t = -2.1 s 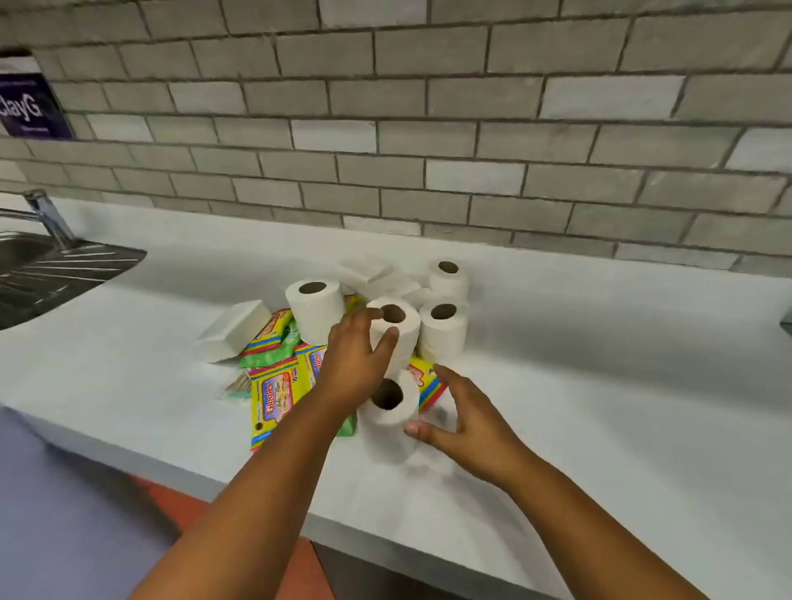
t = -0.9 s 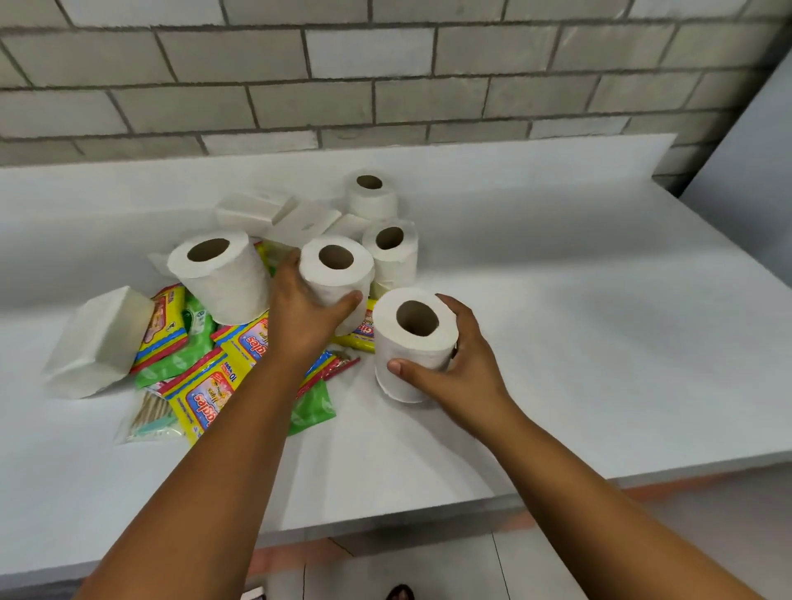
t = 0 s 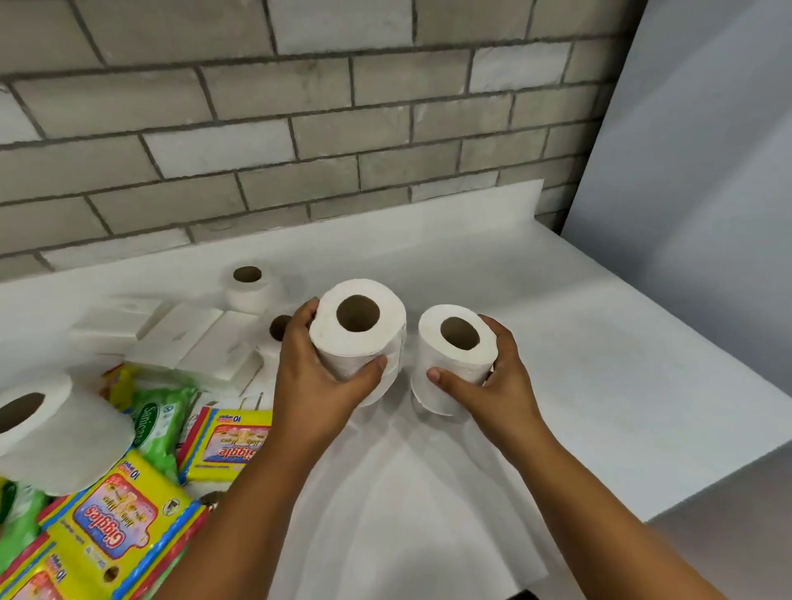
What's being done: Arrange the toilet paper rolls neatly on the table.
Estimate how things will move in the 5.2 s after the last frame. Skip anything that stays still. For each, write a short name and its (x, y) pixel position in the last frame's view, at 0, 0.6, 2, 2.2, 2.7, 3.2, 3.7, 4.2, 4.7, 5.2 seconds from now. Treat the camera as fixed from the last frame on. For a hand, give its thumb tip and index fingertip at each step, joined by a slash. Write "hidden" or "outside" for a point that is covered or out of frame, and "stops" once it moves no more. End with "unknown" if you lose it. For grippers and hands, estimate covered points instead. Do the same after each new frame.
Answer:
white toilet paper roll: (453, 356) (556, 254) (531, 211) stops
white toilet paper roll: (359, 336) (484, 257) (484, 227) stops
white toilet paper roll: (277, 332) (277, 332) (277, 332) (277, 332) (277, 332) (291, 348) (288, 346) (286, 342) (358, 310) (516, 277)
white toilet paper roll: (52, 435) (52, 435) (52, 435) (52, 435) (52, 435) (52, 435) (67, 406) (59, 426) (242, 335) (449, 288)
left hand: (385, 363)/(328, 301) (522, 253)/(484, 216) (518, 224)/(495, 199) (517, 208)/(479, 193) (411, 223)/(378, 214) (225, 314)/(190, 303) (92, 379)/(16, 368) (95, 405)/outside (285, 330)/(207, 318) (502, 280)/(447, 259)
right hand: (429, 374)/(471, 316) (545, 259)/(571, 218) (546, 189)/(549, 182) (542, 181)/(552, 164) (444, 237)/(443, 202) (280, 372)/(299, 321) (257, 371)/(278, 326) (253, 363)/(279, 316) (337, 327)/(361, 285) (509, 285)/(533, 250)

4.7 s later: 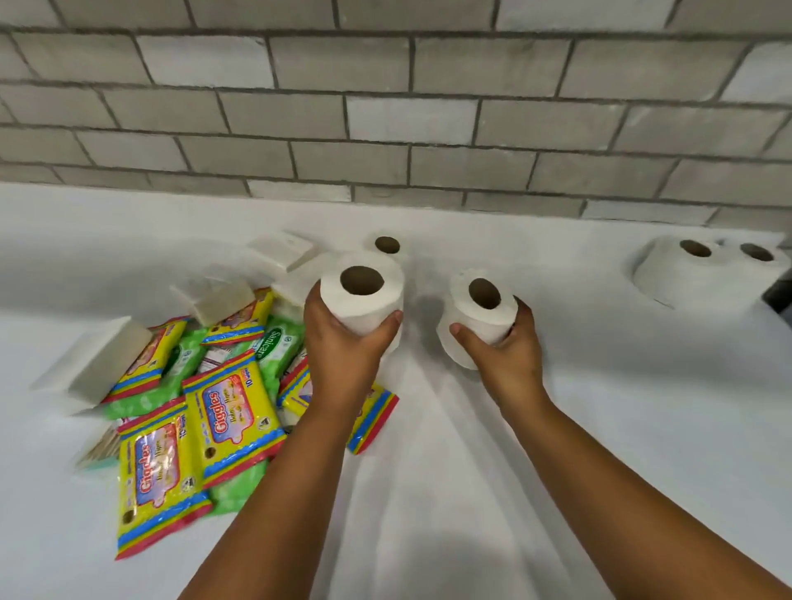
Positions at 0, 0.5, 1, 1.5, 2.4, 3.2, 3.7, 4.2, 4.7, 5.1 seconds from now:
white toilet paper roll: (478, 317) (686, 348) outside (786, 301) outside stops
white toilet paper roll: (363, 301) (592, 329) (689, 323) (698, 307) stops
white toilet paper roll: (387, 251) (387, 251) (387, 251) (387, 251) (387, 251) (387, 251) (387, 251) (391, 259) (481, 274) (628, 292)
left hand: (401, 313)/(340, 277) (672, 348)/(604, 298) (775, 341)/(749, 303) (777, 320)/(753, 286) (727, 292)/(653, 268) (377, 286)/(345, 274) (311, 289)/(284, 273) (343, 297)/(317, 274) (454, 269)/(439, 232) (634, 281)/(624, 248)
right hand: (451, 327)/(492, 294) (678, 356)/(736, 325) (787, 324)/outside (774, 307)/outside outside (447, 302)/(470, 261) (381, 279)/(423, 254) (373, 269)/(394, 244) (481, 272)/(505, 241) (663, 294)/(667, 259)

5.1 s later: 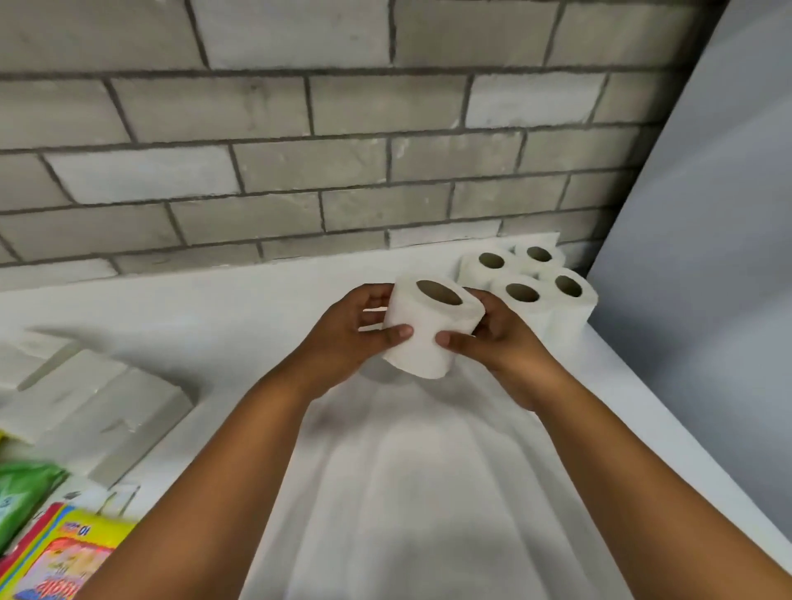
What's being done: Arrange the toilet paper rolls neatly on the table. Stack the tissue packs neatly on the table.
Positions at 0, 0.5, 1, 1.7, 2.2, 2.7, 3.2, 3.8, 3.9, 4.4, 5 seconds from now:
white toilet paper roll: (429, 325) (549, 242) (536, 247) stops
white tissue pack: (121, 424) (121, 424) (121, 424) (121, 424) (121, 424) (121, 424) (111, 422) (166, 419) (177, 417) (318, 372) (396, 351)
white tissue pack: (62, 393) (62, 393) (62, 393) (62, 393) (62, 393) (62, 393) (73, 386) (89, 388) (95, 390) (201, 386) (320, 370)
left hand: (411, 328)/(402, 291) (548, 247)/(526, 213) (538, 251)/(513, 227) (440, 249)/(415, 234) (190, 376)/(185, 369) (3, 425)/outside (7, 418)/outside (83, 420)/outside (79, 427)/outside (172, 435)/(131, 377) (303, 406)/(274, 345)
right hand: (438, 337)/(445, 293) (565, 251)/(575, 215) (551, 255)/(555, 220) (484, 236)/(495, 185) (258, 372)/(265, 341) (128, 402)/(176, 369) (82, 443)/(163, 381) (161, 408)/(215, 385) (172, 407)/(225, 384) (319, 359)/(364, 353) (408, 365)/(424, 338)

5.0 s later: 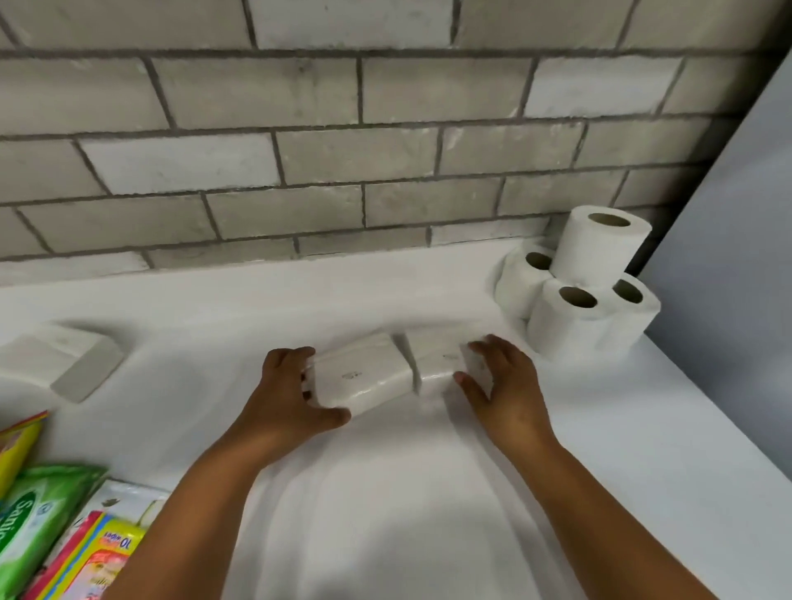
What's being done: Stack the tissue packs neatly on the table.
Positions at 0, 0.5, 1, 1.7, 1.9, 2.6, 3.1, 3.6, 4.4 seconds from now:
white tissue pack: (443, 356) (436, 306) (448, 295) (454, 312) stops
white tissue pack: (360, 374) (378, 349) (398, 332) (455, 278) stops
left hand: (348, 413)/(315, 346) (374, 383)/(340, 322) (398, 363)/(363, 303) (450, 302)/(417, 249) (448, 305)/(400, 268) (419, 293)/(386, 279) (229, 328)/(211, 319) outside outside
right hand: (458, 372)/(474, 343) (449, 322)/(455, 305) (462, 292)/(461, 290) (479, 276)/(487, 271) (484, 280)/(482, 279) (459, 276)/(485, 250) (275, 336)/(308, 296) (88, 379)/(148, 338) (27, 397)/(117, 321)

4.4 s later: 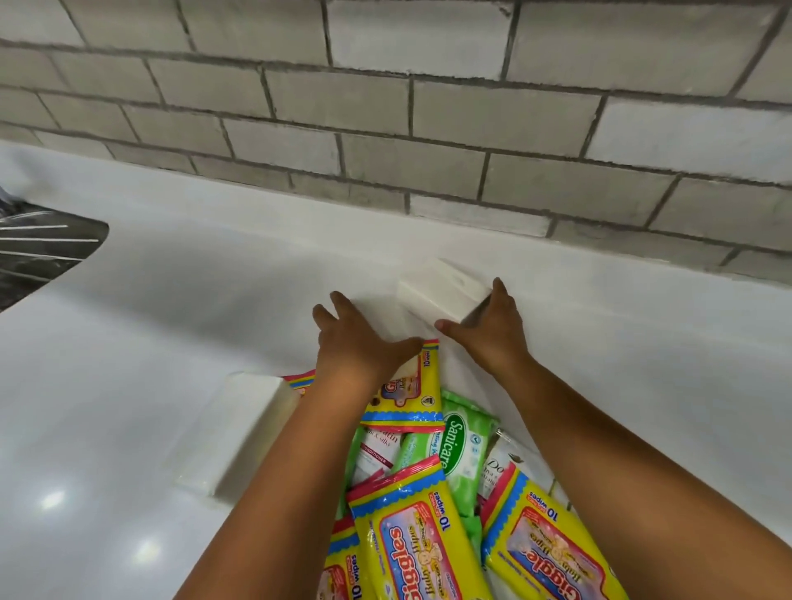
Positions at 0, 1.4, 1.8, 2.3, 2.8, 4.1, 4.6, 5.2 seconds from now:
white tissue pack: (443, 293) (548, 336) (776, 345) outside outside stops
white tissue pack: hidden (451, 327) (628, 332) outside outside outside stops
left hand: (426, 338)/(337, 296) (480, 383)/(427, 314) (732, 405)/(628, 333) outside outside outside outside/(721, 402) (301, 422)/(239, 378)
right hand: (434, 324)/(498, 279) (585, 337)/(600, 328) outside outside outside outside outside (410, 447)/(409, 396)

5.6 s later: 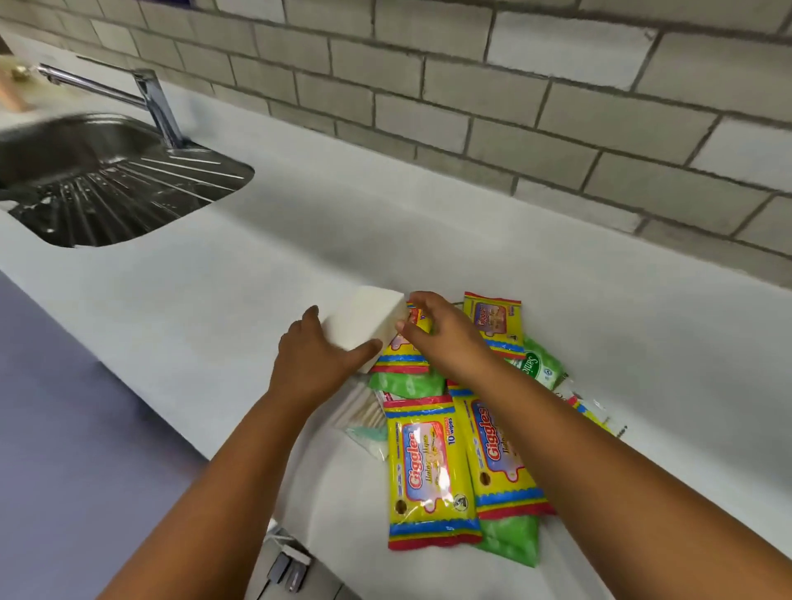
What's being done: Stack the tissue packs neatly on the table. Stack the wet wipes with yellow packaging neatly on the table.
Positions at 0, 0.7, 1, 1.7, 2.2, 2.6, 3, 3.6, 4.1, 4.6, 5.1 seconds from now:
white tissue pack: (365, 324) (438, 335) (551, 349) outside outside outside outside stops
yellow wet wipes pack: (592, 417) (592, 417) (592, 417) (592, 417) (592, 417) (592, 417) (592, 417) (592, 417) (591, 456) (593, 460) (636, 494)
yellow wet wipes pack: (501, 448) (501, 448) (501, 448) (501, 448) (501, 448) (501, 448) (501, 448) (501, 448) (501, 448) (507, 444) (545, 444)
left hand: (376, 340)/(314, 306) (425, 382)/(419, 304) (531, 383)/(503, 321) outside outside outside outside (745, 440)/(710, 401) (534, 405)/(522, 385) (528, 464)/(456, 406) (550, 467)/(517, 408)
right hand: (397, 319)/(409, 292) (475, 327)/(487, 328) (605, 357)/(619, 365) outside outside outside outside outside (594, 465)/(611, 428) (584, 464)/(620, 423) (652, 473)/(671, 467)

